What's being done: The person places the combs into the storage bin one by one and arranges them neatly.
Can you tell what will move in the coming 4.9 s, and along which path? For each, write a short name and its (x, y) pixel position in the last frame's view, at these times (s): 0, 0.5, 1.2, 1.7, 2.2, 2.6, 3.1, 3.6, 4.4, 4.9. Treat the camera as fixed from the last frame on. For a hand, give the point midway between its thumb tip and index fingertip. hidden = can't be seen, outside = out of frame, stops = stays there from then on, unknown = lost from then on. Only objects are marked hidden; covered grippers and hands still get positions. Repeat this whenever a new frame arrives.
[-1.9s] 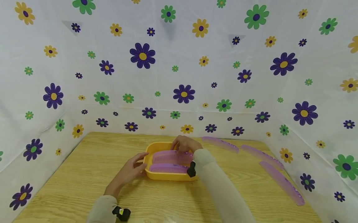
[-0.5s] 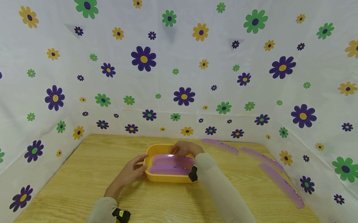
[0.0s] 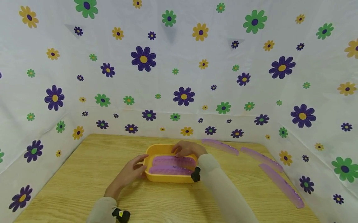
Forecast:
right hand: (175, 154) (178, 152) (186, 151) (192, 150) (200, 151) (208, 153) (221, 155) (234, 161) (254, 167) (263, 168)

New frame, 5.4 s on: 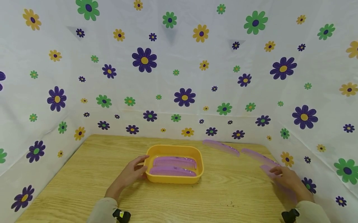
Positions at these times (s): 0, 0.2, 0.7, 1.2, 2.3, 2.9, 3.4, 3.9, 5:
translucent purple comb: (282, 186) (282, 186) (282, 186) (279, 185) (271, 182) (265, 176) (252, 168) (244, 164) (229, 158)
right hand: (270, 173) (270, 173) (270, 172) (268, 173) (264, 167) (258, 161) (246, 157) (239, 153) (224, 148)

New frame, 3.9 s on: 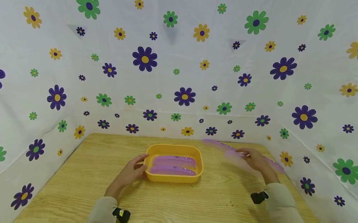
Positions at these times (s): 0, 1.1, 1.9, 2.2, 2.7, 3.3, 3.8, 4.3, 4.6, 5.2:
translucent purple comb: (243, 164) (228, 157) (216, 155) (212, 155) (207, 156) (201, 156) (195, 156) (191, 157) (188, 158) (184, 159)
right hand: (238, 153) (224, 148) (212, 147) (208, 147) (204, 147) (197, 147) (192, 148) (188, 149) (185, 149) (181, 151)

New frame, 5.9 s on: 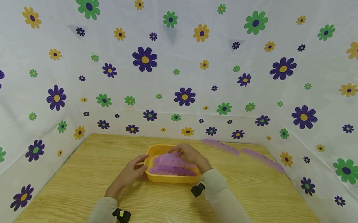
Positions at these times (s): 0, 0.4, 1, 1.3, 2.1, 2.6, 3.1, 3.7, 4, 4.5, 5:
translucent purple comb: (180, 162) (176, 163) (173, 165) (172, 165) (171, 165) (171, 166) (171, 167) stops
right hand: (177, 152) (173, 154) (171, 157) (169, 158) (167, 160) (167, 160) (168, 161) stops

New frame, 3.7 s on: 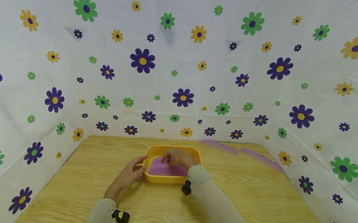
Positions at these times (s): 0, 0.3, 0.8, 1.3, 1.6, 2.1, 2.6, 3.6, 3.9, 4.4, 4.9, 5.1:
right hand: (166, 163) (167, 163) (166, 163) (167, 164) (167, 164) (167, 165) (168, 165) (170, 160) (173, 157) (180, 153) (190, 150) (192, 149)

